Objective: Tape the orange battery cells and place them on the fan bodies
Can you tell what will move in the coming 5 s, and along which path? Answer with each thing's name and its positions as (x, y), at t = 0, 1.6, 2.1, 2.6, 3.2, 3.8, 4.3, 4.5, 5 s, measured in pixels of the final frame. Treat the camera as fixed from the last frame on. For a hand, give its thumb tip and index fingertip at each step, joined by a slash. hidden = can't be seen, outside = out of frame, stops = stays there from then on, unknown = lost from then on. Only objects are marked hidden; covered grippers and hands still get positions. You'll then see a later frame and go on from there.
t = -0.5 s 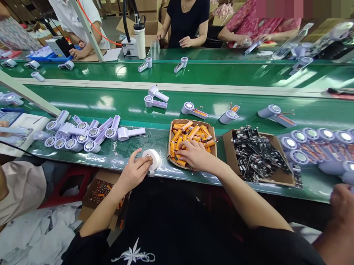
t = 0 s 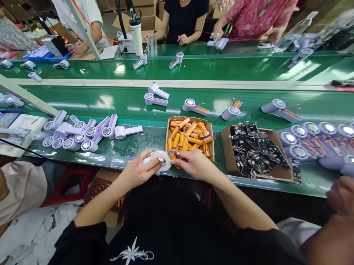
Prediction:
white tape roll: (160, 160) (147, 156) (147, 156) (147, 156) (144, 158) (141, 154) (144, 152) (149, 154) (156, 161)
orange battery cell: (174, 158) hidden (168, 84) (176, 93) (186, 104) stops
lavender fan body: (155, 100) (166, 100) (168, 101) (170, 100) (180, 102) stops
lavender fan body: (158, 91) (158, 91) (158, 91) (158, 91) (169, 90) (142, 129) stops
left hand: (153, 166)/(162, 163) (162, 107)/(164, 106) (168, 104)/(168, 104) (170, 100)/(173, 101) (146, 169)/(146, 161) (138, 160)/(146, 157) (140, 159)/(147, 156) (144, 161)/(153, 158) (148, 166)/(158, 165)

